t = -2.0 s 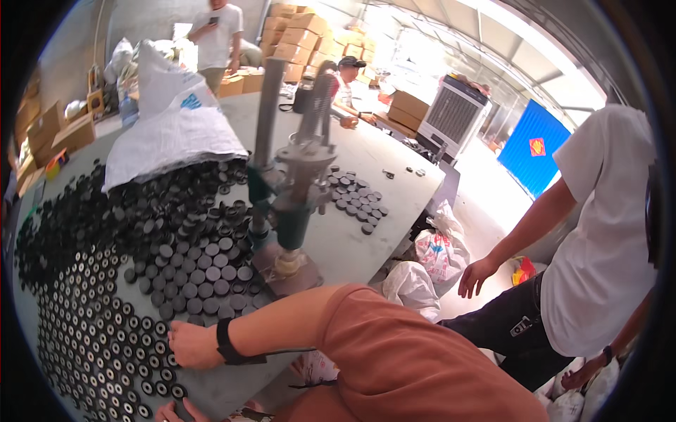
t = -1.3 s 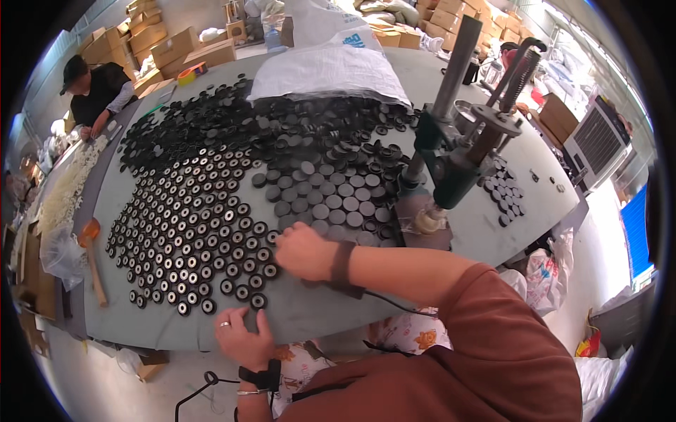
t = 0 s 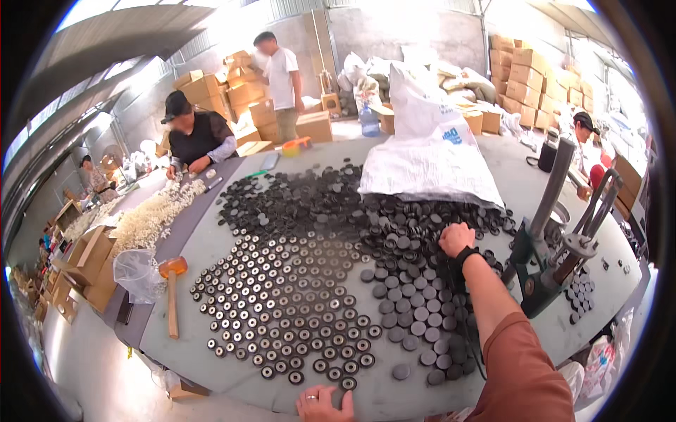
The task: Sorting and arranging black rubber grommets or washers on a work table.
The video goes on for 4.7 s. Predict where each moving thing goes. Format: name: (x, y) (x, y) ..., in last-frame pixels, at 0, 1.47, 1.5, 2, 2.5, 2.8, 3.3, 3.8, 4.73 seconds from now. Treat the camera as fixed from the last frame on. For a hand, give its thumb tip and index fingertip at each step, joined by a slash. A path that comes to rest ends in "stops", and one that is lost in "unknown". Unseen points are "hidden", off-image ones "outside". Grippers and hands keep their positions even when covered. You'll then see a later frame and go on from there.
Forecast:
black wheel with metal bearing: (338, 399) (333, 397) (333, 397) (336, 398) (345, 397) (352, 398) (336, 393) (337, 396) (330, 396)
black round cap: hidden hidden hidden hidden hidden hidden (382, 353) (361, 357) (383, 348)
right hand: (443, 243)/(444, 240) (454, 241)/(454, 239) (456, 232)/(455, 229) (449, 221)/(467, 219) (471, 213)/(478, 211) (451, 195)/(451, 207) (386, 352)/(388, 351) (365, 353)/(373, 351) (412, 299)/(414, 296)

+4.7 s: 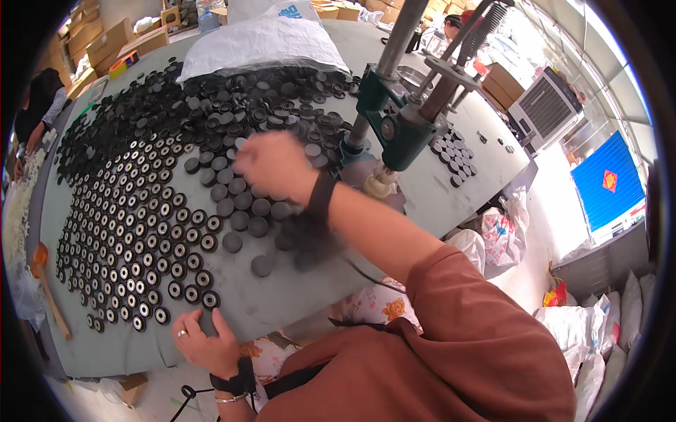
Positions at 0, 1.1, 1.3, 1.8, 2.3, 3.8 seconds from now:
black wheel with metal bearing: (208, 323) (218, 318) (220, 319) (254, 337) hidden (209, 338)
black round cap: hidden hidden hidden (251, 327) (237, 302) (231, 261)
left hand: (213, 315)/(198, 315) (222, 311)/(207, 311) (224, 311)/(209, 308) (233, 330)/(244, 310) (228, 346)/(230, 343) (199, 345)/(200, 327)
right hand: (250, 177)/(253, 174) (311, 90)/(311, 91) (280, 95)/(278, 91) (253, 335)/(246, 326) (242, 300)/(245, 290) (249, 272)/(245, 267)

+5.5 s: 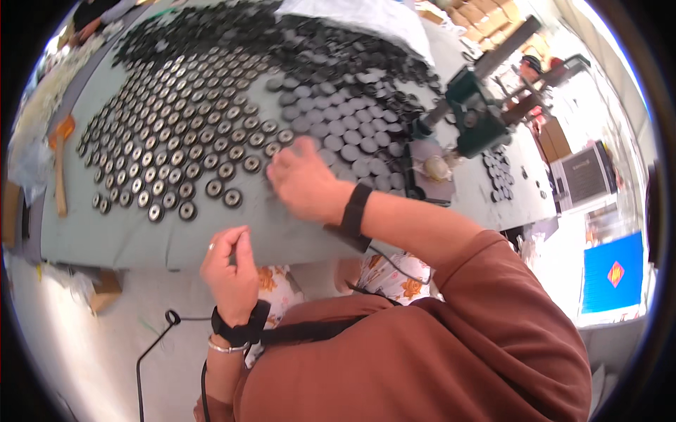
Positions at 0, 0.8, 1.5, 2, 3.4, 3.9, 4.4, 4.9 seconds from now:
black wheel with metal bearing: (232, 256) (263, 239) (276, 219) (274, 217) (271, 233) (260, 234) (238, 238) (217, 242)
black round cap: hidden hidden hidden hidden hidden (260, 224) (258, 210) (228, 199)
left hand: (243, 237)/(248, 232) (262, 238)/(257, 232) (278, 236)/(263, 229) (280, 240)/(266, 228) (286, 234)/(273, 223) (266, 235)/(267, 227) (256, 238)/(256, 233) (234, 226)/(230, 223)
right hand: (290, 194)/(280, 176) (367, 67)/(370, 68) (407, 72)/(419, 80) (362, 24)/(360, 36) (306, 64)/(304, 62) (281, 237)/(260, 217) (274, 226)/(261, 203) (245, 207)/(237, 188)

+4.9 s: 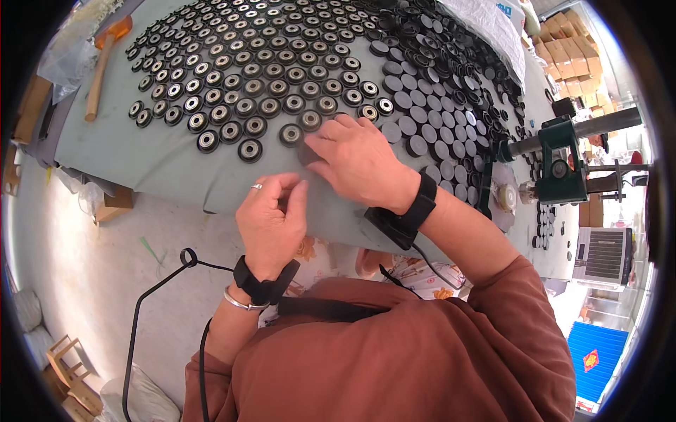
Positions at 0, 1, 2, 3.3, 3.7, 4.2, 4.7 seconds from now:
black wheel with metal bearing: (283, 200) (310, 141) stops
black round cap: (309, 154) (348, 170) stops
black round cap: hidden (429, 41) (394, 103) (396, 97) (396, 97) hidden hidden
black round cap: hidden hidden hidden hidden (469, 39) (384, 104) (369, 111)
left hand: (301, 185)/(297, 179) (337, 193)/(330, 165) (337, 198)/(326, 169) (330, 202)/(319, 174) (337, 195)/(328, 167) unknown
right hand: (319, 167)/(315, 143) (440, 67)/(425, 55) (392, 102)/(391, 103) (441, 57)/(442, 59) (467, 43)/(469, 38) (385, 107)/(380, 101) (372, 116)/(380, 114)

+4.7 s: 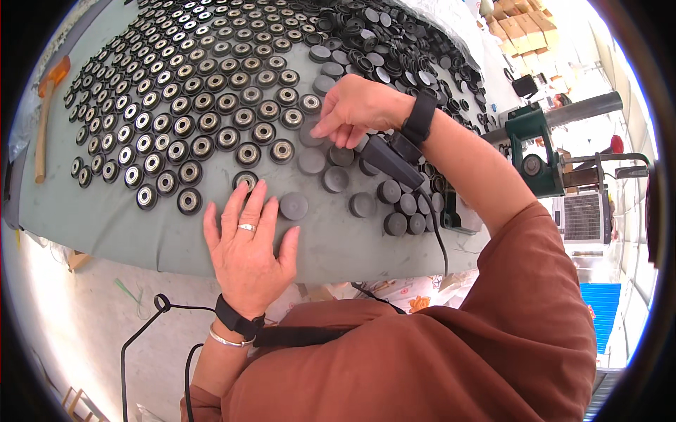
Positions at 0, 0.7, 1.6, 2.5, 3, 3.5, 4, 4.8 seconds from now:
black round cap: hidden hidden hidden hidden (371, 16) (313, 55) (291, 97) (309, 95)
right hand: (317, 134)/(326, 130) (336, 141)/(335, 136) (320, 103)/(321, 99) (365, 76)/(367, 81) (373, 46)/(370, 42) (314, 57)/(315, 50) (291, 90)/(301, 93) (373, 53)/(363, 43)

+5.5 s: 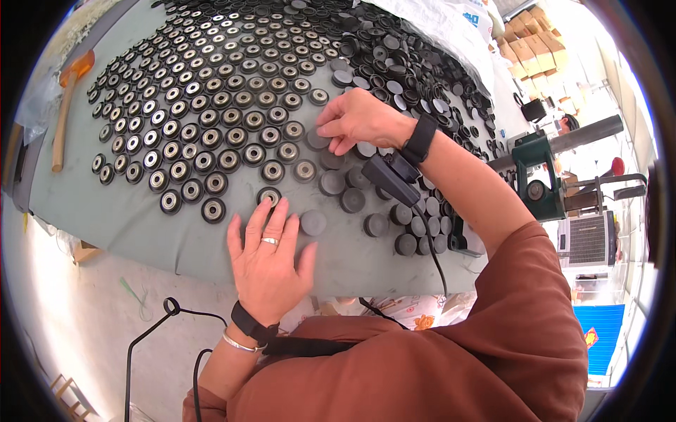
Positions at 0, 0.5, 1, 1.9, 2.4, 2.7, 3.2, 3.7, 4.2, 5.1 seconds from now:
black round cap: (318, 137) (318, 137) (341, 137) (341, 137) (341, 137) (341, 137) (341, 137) (341, 137) hidden hidden
black round cap: hidden hidden (353, 111) (292, 130) (288, 129) (315, 118) (318, 114) stops
black round cap: hidden hidden hidden hidden hidden hidden hidden (372, 72) (301, 172) hidden
right hand: (321, 130)/(320, 129) (318, 135)/(336, 137) (364, 111)/(377, 110) (302, 131)/(300, 126) (302, 160)/(305, 156) (325, 151)/(332, 147) (424, 51)/(428, 55) (382, 78)/(377, 67) (320, 184)/(311, 177) (313, 170)/(313, 167)

